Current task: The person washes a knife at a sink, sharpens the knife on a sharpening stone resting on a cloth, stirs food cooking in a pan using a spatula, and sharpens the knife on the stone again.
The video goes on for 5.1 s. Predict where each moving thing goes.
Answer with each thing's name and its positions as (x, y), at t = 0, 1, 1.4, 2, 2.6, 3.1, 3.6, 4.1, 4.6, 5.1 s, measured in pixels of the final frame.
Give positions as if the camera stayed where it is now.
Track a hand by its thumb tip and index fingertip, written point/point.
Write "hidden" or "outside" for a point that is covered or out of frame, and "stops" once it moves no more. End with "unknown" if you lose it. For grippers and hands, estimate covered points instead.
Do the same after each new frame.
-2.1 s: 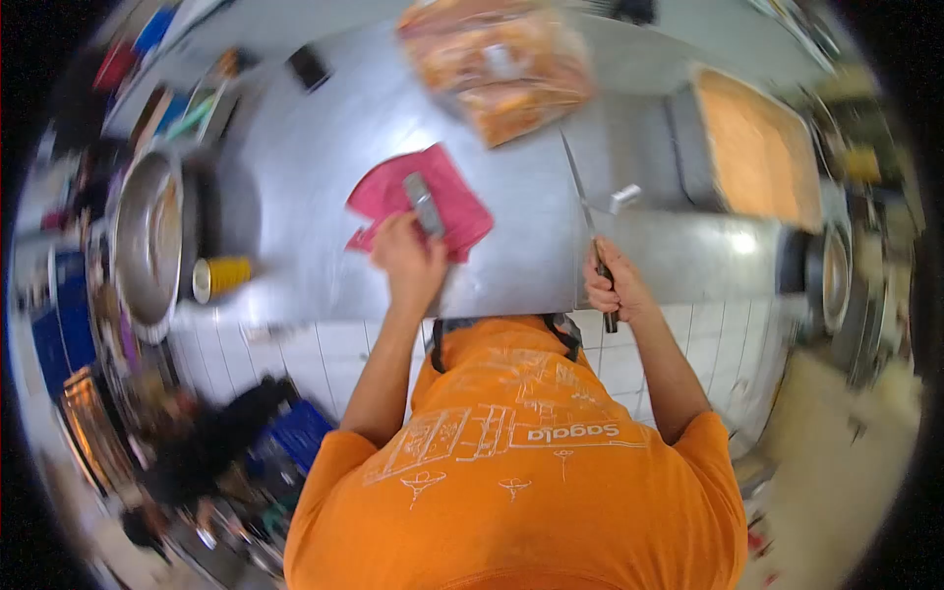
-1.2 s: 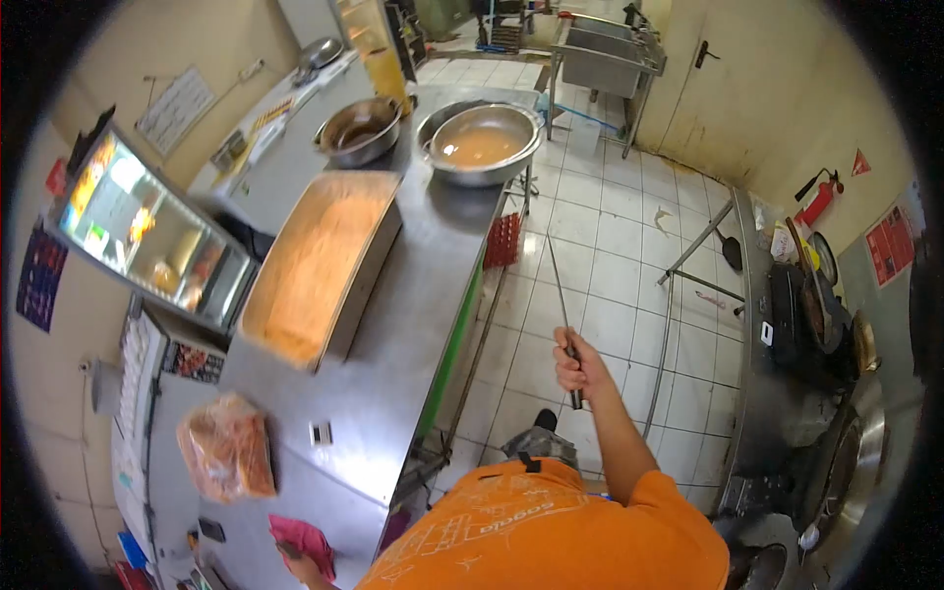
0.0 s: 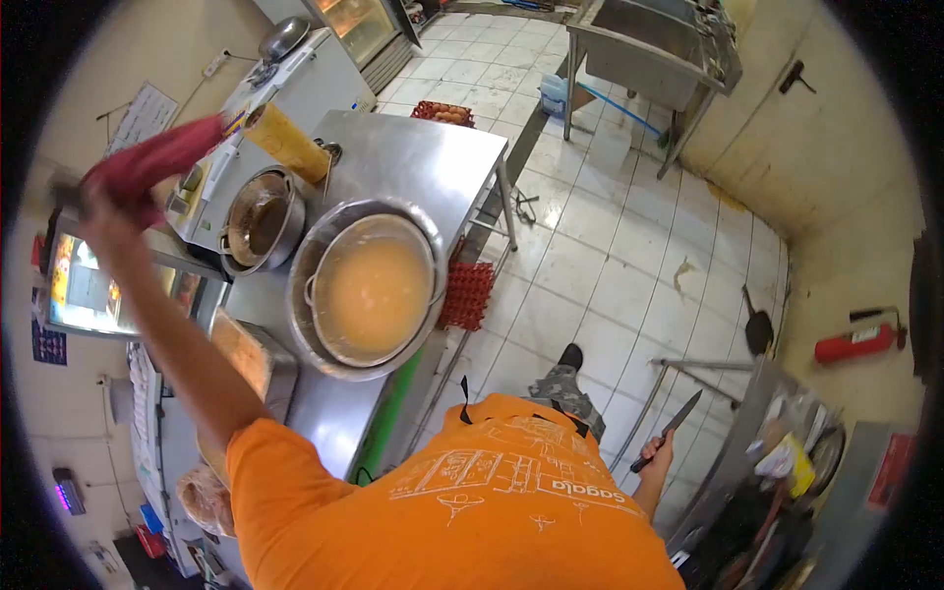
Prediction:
large kitchen knife with black handle: (670, 428) (715, 192) (694, 82) (663, 1) (704, 27) (709, 32) (707, 43) (699, 28) (710, 32) (697, 30)
pink cloth: (153, 162) (416, 196) (413, 161) hidden hidden hidden hidden (419, 168) stops
gray sharpening stone: (71, 196) (401, 173) hidden hidden hidden hidden hidden hidden hidden hidden
left hand: (103, 180)/(116, 171) (391, 192)/(389, 203) (449, 118)/(438, 124) (673, 12)/(676, 16) (703, 29)/(705, 31) (708, 33)/(709, 36) (707, 36)/(708, 40) (697, 33)/(696, 30) (711, 38)/(709, 34) (697, 37)/(695, 33)
right hand: (676, 429)/(662, 438) (714, 189)/(711, 200) (700, 88)/(704, 86) (671, 14)/(674, 7) (716, 8)/(715, 8) (714, 28)/(717, 29) (720, 33)/(717, 33) (717, 35)/(711, 34) (714, 21)/(721, 31) (715, 15)/(714, 24)

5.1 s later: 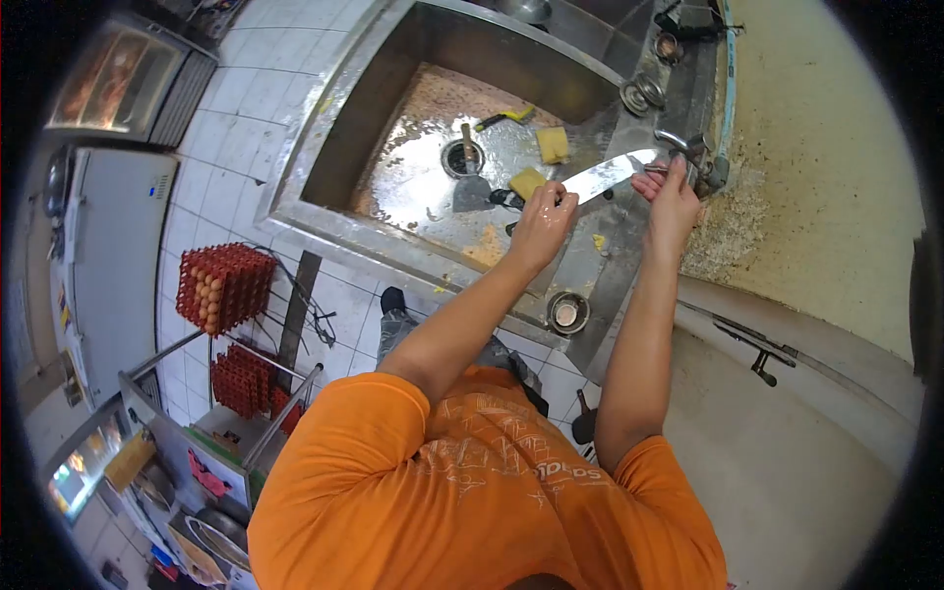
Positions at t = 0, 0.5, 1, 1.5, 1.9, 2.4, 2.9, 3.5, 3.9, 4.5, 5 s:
large kitchen knife with black handle: (588, 184) (547, 173) (566, 192) (253, 447) (253, 531) (248, 519) (182, 471) (158, 466) (192, 566) outside outside
pink cloth: (208, 475) (208, 475) (208, 475) (208, 475) (208, 475) (208, 475) (208, 475) (211, 470) (289, 549) (364, 577) outside
gray sharpening stone: hidden hidden hidden (207, 492) (207, 492) (207, 492) (204, 491) (208, 469) (301, 548) (359, 576) outside
metal faucet handle: (686, 159) (701, 178) hidden hidden hidden hidden hidden hidden hidden hidden hidden
left hand: (572, 211)/(572, 201) (534, 175)/(536, 179) (556, 214)/(551, 208) (265, 451)/(263, 445) (272, 532)/(263, 539) (269, 528)/(254, 527) (210, 502)/(206, 508) (212, 484)/(212, 484) (302, 564)/(302, 561) (356, 584)/(360, 585) outside
right hand: (673, 162)/(658, 168) (717, 168)/(734, 158) (670, 90)/(674, 85) (306, 327)/(304, 315) (260, 530)/(256, 515) (249, 511)/(254, 508) (185, 471)/(187, 465) (160, 466)/(163, 461) (196, 567)/(198, 562) outside outside

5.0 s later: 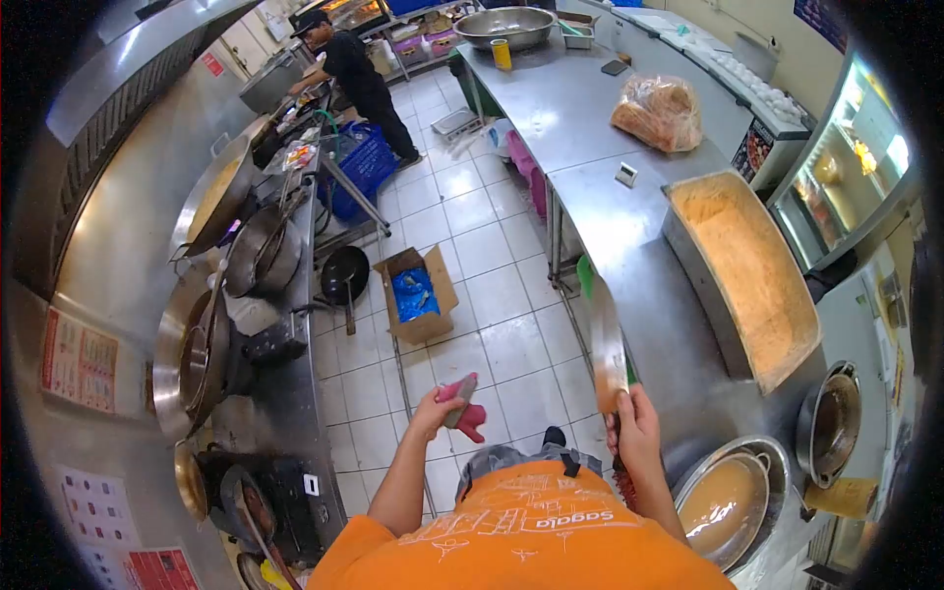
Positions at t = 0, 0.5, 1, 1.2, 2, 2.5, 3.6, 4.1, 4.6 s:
large kitchen knife with black handle: (612, 376) (632, 243) (626, 157) (595, 122) (536, 112) (546, 125) (559, 119) (545, 115) (562, 118)
pink cloth: (465, 413) (498, 156) (562, 131) stops
gray sharpening stone: (460, 400) (495, 146) (548, 128) stops
left hand: (462, 399)/(457, 388) (491, 134)/(491, 137) (543, 122)/(533, 108) (539, 119)/(541, 112) (516, 110)/(530, 102) (523, 131)/(543, 122) (524, 107)/(531, 103) (525, 123)/(540, 114) (545, 133)/(559, 119)
right hand: (621, 393)/(614, 406) (633, 256)/(624, 268) (625, 164)/(619, 171) (597, 125)/(596, 134) (537, 115)/(541, 123) (547, 134)/(552, 143) (557, 122)/(560, 133) (545, 121)/(551, 129) (564, 126)/(569, 135)

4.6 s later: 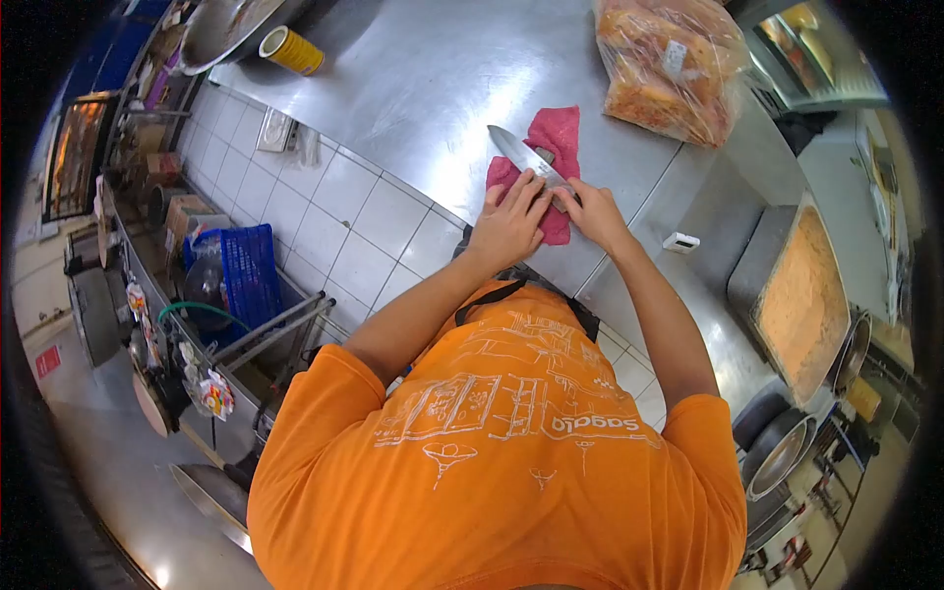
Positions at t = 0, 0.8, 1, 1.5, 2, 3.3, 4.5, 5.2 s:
large kitchen knife with black handle: (541, 167) (505, 163) (506, 170) (564, 188) (580, 180) (637, 207) (552, 197) (522, 158)
left hand: (537, 228)/(550, 191) (500, 221)/(515, 184) (504, 228)/(517, 191) (564, 247)/(576, 210) (579, 247)/(594, 207) (615, 263)/(641, 231) (533, 248)/(564, 212) (490, 206)/(526, 171)
right hand: (557, 190)/(564, 191) (521, 179)/(527, 177) (523, 184)/(533, 184) (582, 206)/(591, 208) (598, 205)/(602, 203) (653, 231)/(658, 231) (570, 213)/(579, 212) (537, 174)/(543, 170)

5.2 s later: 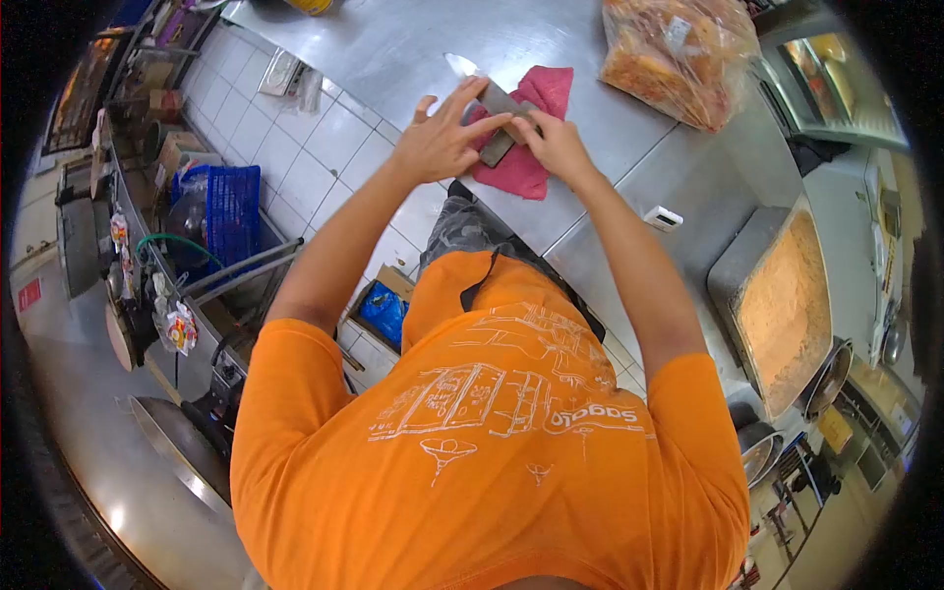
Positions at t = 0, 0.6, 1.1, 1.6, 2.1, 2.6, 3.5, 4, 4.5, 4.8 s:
large kitchen knife with black handle: (504, 105) (522, 133) (622, 173) (489, 126) (559, 158) (526, 107) (609, 177) (492, 118) (535, 148) (626, 176)
left hand: (465, 147)/(507, 116) (491, 179)/(524, 145) (588, 218)/(627, 195) (466, 176)/(493, 140) (538, 209)/(573, 176) (486, 153)/(528, 122) (574, 220)/(615, 193) (456, 166)/(496, 132) (505, 195)/(545, 163) (591, 224)/(635, 194)
right hand: (519, 123)/(526, 122) (532, 151)/(543, 152) (631, 199)/(638, 197) (505, 145)/(518, 146) (578, 180)/(588, 180) (540, 131)/(550, 133) (620, 196)/(629, 198) (504, 136)/(517, 138) (547, 166)/(560, 168) (644, 199)/(650, 200)

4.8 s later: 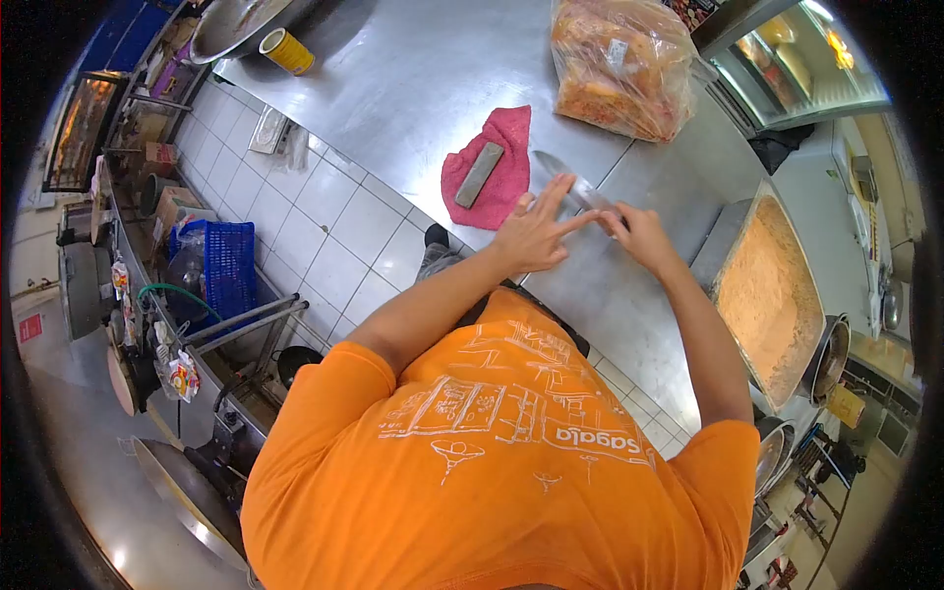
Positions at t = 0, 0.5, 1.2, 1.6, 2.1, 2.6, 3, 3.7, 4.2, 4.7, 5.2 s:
large kitchen knife with black handle: (586, 196) (456, 161) (529, 165) (531, 140) (448, 173) (487, 134) (500, 130) (465, 174) (545, 154) (478, 154) (478, 160)
left hand: (559, 246)/(595, 211) (433, 208)/(461, 172) (516, 213)/(539, 176) (510, 192)/(537, 153) (441, 222)/(457, 181) (482, 178)/(494, 140) (489, 171)/(504, 133) (462, 218)/(472, 182) (545, 198)/(556, 160) (449, 181)/(464, 150) (460, 168)/(467, 161)
right hand: (605, 215)/(613, 215) (472, 175)/(480, 175) (550, 180)/(559, 177) (552, 158)/(561, 159) (468, 184)/(483, 179) (509, 149)/(518, 142) (531, 150)/(538, 149) (483, 183)/(498, 182) (569, 160)/(578, 166) (510, 170)/(501, 164) (504, 182)/(493, 163)

